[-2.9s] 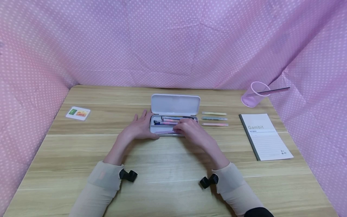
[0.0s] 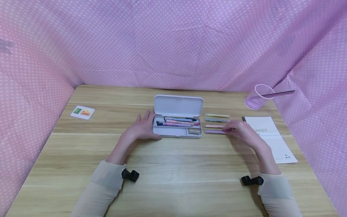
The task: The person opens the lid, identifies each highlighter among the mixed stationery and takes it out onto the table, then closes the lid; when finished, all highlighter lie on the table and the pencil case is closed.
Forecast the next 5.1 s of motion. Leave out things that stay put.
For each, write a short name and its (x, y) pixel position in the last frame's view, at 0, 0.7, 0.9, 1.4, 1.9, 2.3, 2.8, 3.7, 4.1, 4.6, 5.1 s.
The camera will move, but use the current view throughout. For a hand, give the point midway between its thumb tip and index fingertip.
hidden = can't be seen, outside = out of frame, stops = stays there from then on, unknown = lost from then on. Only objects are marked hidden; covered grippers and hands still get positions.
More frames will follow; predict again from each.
right hand: (224, 133) (224, 133) (224, 133) (221, 129) (194, 123) (182, 123) (182, 126) stops

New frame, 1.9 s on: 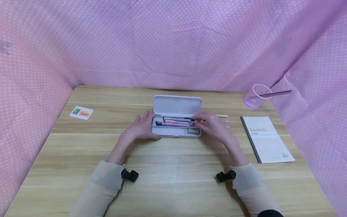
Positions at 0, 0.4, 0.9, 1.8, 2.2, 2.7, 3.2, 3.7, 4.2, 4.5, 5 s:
pink and lilac highlighter: (175, 124) (175, 124) (175, 124) (175, 125) (175, 124) (175, 124) (175, 124) (178, 124) (204, 130) (215, 133) (217, 135)
right hand: (192, 122) (181, 122) (181, 126) (181, 126) (180, 126) (180, 126) (181, 126) (184, 126) (212, 133) (222, 135) (225, 136)

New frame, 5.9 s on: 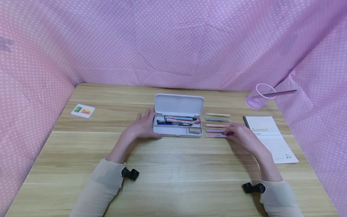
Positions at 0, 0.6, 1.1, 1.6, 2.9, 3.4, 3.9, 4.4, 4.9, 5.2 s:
pink highlighter: (179, 121) (179, 121) (179, 121) (179, 121) (179, 121) (179, 121) (179, 122) (179, 122) (185, 121) (198, 126)
right hand: (226, 136) (226, 136) (212, 124) (186, 120) (186, 123) (186, 123) (186, 123) (186, 124) (192, 123) (206, 129)

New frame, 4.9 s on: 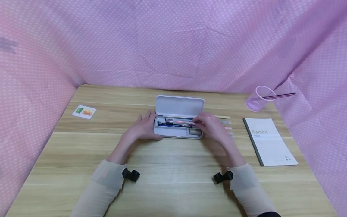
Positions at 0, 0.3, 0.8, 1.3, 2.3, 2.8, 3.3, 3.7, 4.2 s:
pink highlighter: (185, 122) (199, 128) (218, 138) (217, 141) (219, 141) (219, 142) (219, 142) (224, 143) (224, 143)
right hand: (193, 124) (206, 130) (225, 140) (227, 141) (227, 142) (227, 142) (227, 142) (220, 131) (192, 121)

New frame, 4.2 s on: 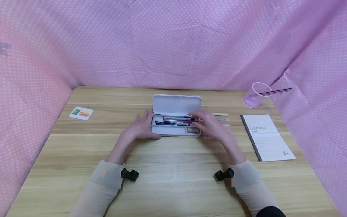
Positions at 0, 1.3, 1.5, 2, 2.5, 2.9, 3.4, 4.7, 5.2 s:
blue highlighter: (177, 119) (177, 119) (178, 118) (183, 118) (213, 128) (219, 138) (218, 141) stops
right hand: (189, 120) (185, 120) (186, 120) (192, 121) (216, 129) (229, 138) (229, 142) stops

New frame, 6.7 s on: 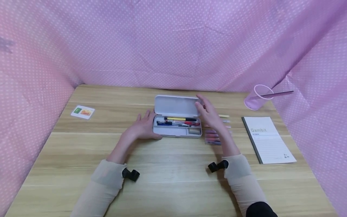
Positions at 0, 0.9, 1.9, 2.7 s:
white hinged pencil case: (178, 116) (177, 118) (178, 123) (176, 126)
left hand: (158, 125) (157, 125) (168, 116) (172, 129)
right hand: (195, 98) (193, 103) (186, 118) (178, 129)

